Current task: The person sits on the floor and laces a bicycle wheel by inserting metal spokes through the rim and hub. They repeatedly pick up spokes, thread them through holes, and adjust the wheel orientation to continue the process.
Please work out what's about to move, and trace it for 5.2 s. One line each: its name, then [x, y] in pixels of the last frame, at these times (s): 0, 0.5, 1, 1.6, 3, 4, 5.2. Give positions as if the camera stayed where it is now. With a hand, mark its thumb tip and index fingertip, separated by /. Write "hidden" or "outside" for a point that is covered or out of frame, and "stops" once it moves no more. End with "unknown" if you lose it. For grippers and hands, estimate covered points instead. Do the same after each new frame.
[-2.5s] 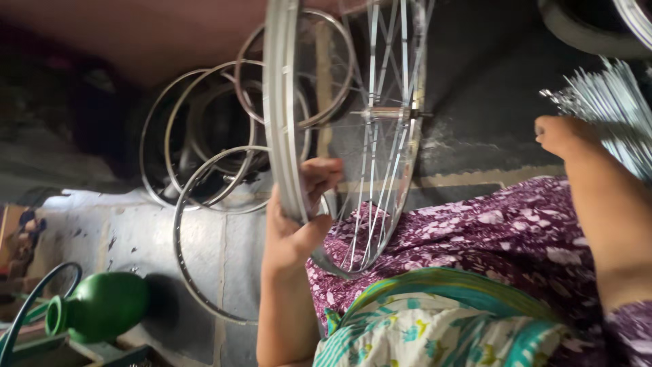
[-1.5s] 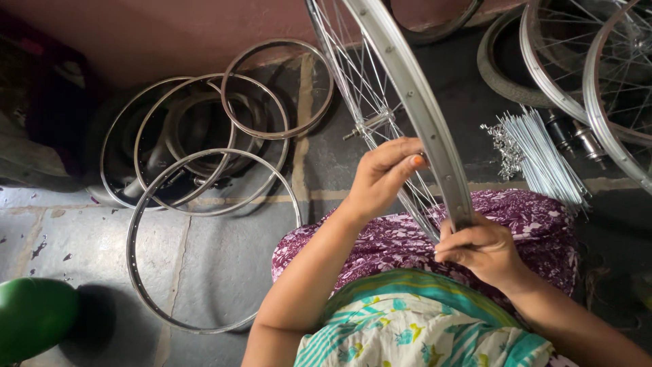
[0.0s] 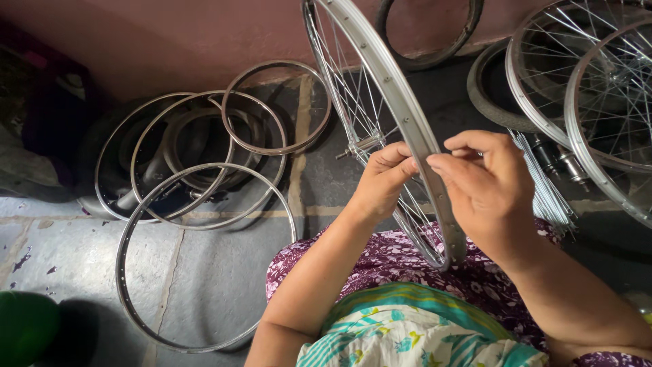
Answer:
silver spoked bicycle wheel: [385, 133] [384, 135] [380, 135] [377, 133] [371, 133] stops
left hand: [417, 161]/[424, 156] [423, 162]/[431, 155] [420, 165]/[430, 156] [419, 168]/[432, 162] [399, 168]/[424, 164] [406, 172]/[414, 154] [429, 211]/[437, 200]
right hand: [442, 165]/[435, 156] [441, 164]/[439, 157] [434, 176]/[427, 167] [450, 183]/[447, 166] [433, 254]/[455, 230] [426, 239]/[448, 206] [431, 251]/[471, 213]

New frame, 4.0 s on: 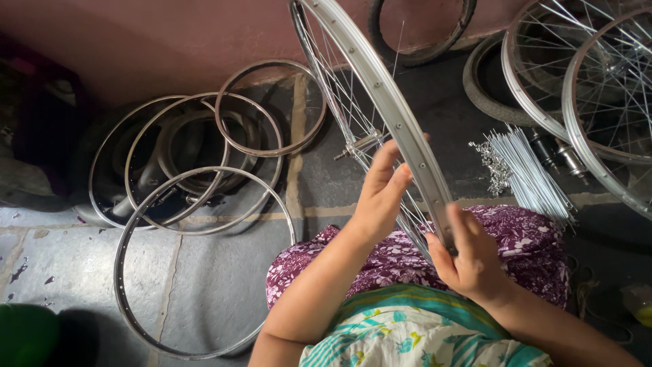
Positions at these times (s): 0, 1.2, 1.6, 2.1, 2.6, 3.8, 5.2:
silver spoked bicycle wheel: [375, 127] [375, 127] [375, 137] [371, 138] [364, 137] [376, 137] [298, 139]
left hand: [409, 169]/[416, 151] [433, 208]/[441, 197] [419, 222]/[415, 216] [437, 241]/[443, 231] [400, 209]/[400, 208] [375, 103]/[378, 92] [247, 226]/[205, 158]
right hand: [431, 236]/[453, 203] [436, 248]/[475, 208] [454, 245]/[483, 212] [448, 247]/[478, 214] [448, 244]/[475, 215] [449, 240]/[465, 216] [369, 101]/[391, 81]

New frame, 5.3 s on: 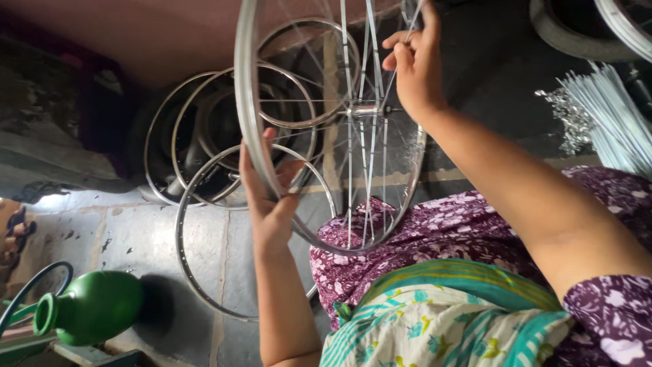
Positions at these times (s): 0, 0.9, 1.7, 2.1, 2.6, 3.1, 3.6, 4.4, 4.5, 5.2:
silver spoked bicycle wheel: [334, 106] [360, 105] [376, 102] [380, 95] [377, 98] [354, 108] [351, 113] [408, 86] [410, 86] [424, 83]
left hand: [292, 199]/[247, 134] [332, 214]/[293, 149] [343, 226]/[306, 175] [376, 229]/[333, 199] [366, 161]/[357, 133] [330, 197]/[310, 150] [317, 206]/[303, 151] [476, 137]/[454, 100] [484, 148]/[466, 106] [456, 111]/[468, 113]
right hand: [401, 48]/[423, 4] [361, 125]/[342, 113] [368, 98]/[358, 92] [363, 115]/[358, 110] [391, 121]/[387, 107] [554, 152]/[550, 149] [535, 146]/[542, 148] [463, 244]/[460, 234] [470, 244]/[465, 235] [480, 243]/[476, 236]

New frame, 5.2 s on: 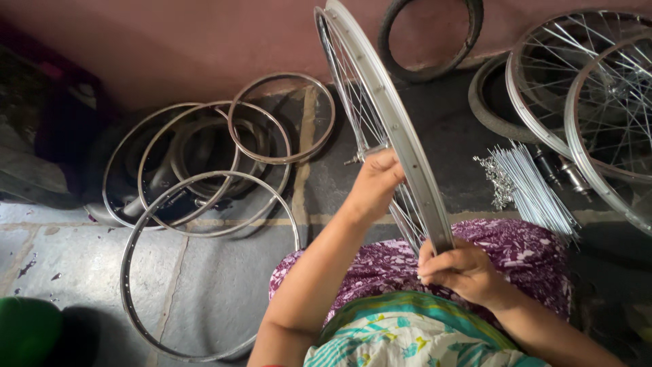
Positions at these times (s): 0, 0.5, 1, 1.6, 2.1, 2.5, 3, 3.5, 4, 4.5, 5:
small metal spoke nipple: [420, 277] [482, 220] [419, 163] hidden hidden hidden hidden hidden hidden hidden hidden
right hand: [427, 282]/[423, 275] [487, 227]/[485, 216] [433, 173]/[420, 160] [425, 175]/[416, 161] [424, 173]/[418, 161] [426, 177]/[419, 163] [424, 186]/[415, 170] [440, 195]/[427, 176] [442, 263]/[461, 241] [433, 263]/[445, 244] [434, 262]/[445, 244]

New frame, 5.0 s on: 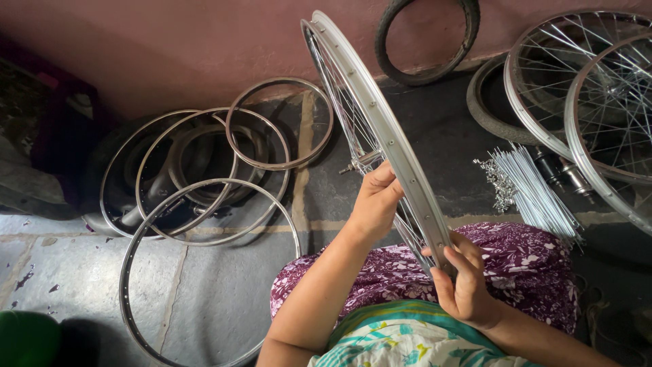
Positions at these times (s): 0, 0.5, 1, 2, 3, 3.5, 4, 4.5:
silver spoked bicycle wheel: [379, 149] [372, 149] [361, 156] [323, 144] [340, 150] [337, 148] [354, 148] [353, 142]
left hand: [410, 178]/[419, 171] [386, 170]/[392, 160] [380, 164]/[383, 153] [294, 204]/[269, 139] [286, 208]/[284, 142] [291, 211]/[283, 148] [300, 222]/[298, 161] [298, 239]/[286, 187]
right hand: [435, 267]/[445, 249] [430, 270]/[439, 253] [429, 273]/[436, 255] [357, 266]/[347, 230] [347, 189]/[334, 187] [350, 155]/[328, 134] [367, 134]/[375, 139] [359, 124]/[356, 116]

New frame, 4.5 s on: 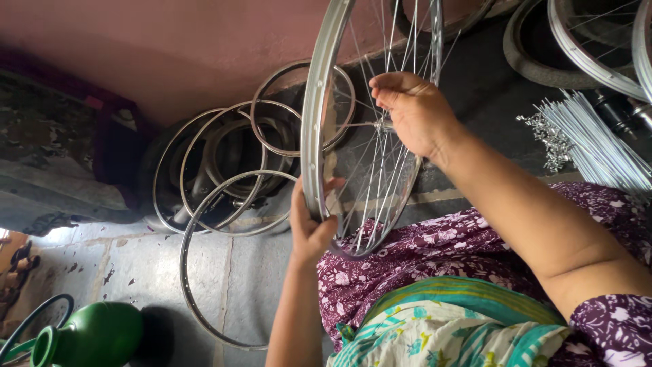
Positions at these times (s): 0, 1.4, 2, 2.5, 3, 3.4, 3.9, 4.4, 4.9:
silver spoked bicycle wheel: [373, 116] [356, 134] [344, 138] [348, 129] [339, 123] [373, 122] [417, 107] [400, 115] [407, 115]
small metal spoke nipple: hidden hidden hidden [511, 152] hidden hidden hidden hidden [518, 179]
left hand: [329, 222]/[310, 172] [340, 231]/[332, 165] [319, 247]/[312, 181] [318, 209]/[312, 156] [284, 183]/[285, 132] [394, 163]/[384, 114] [444, 132]/[463, 115] [436, 147]/[444, 144] [442, 148]/[450, 142]
right hand: [377, 97]/[373, 88] [565, 175]/[561, 173] [539, 174]/[547, 175] [509, 154]/[509, 146] [479, 203]/[473, 199] [435, 248]/[427, 240] [472, 246]/[460, 242] [472, 257]/[462, 250] [526, 183]/[520, 173]

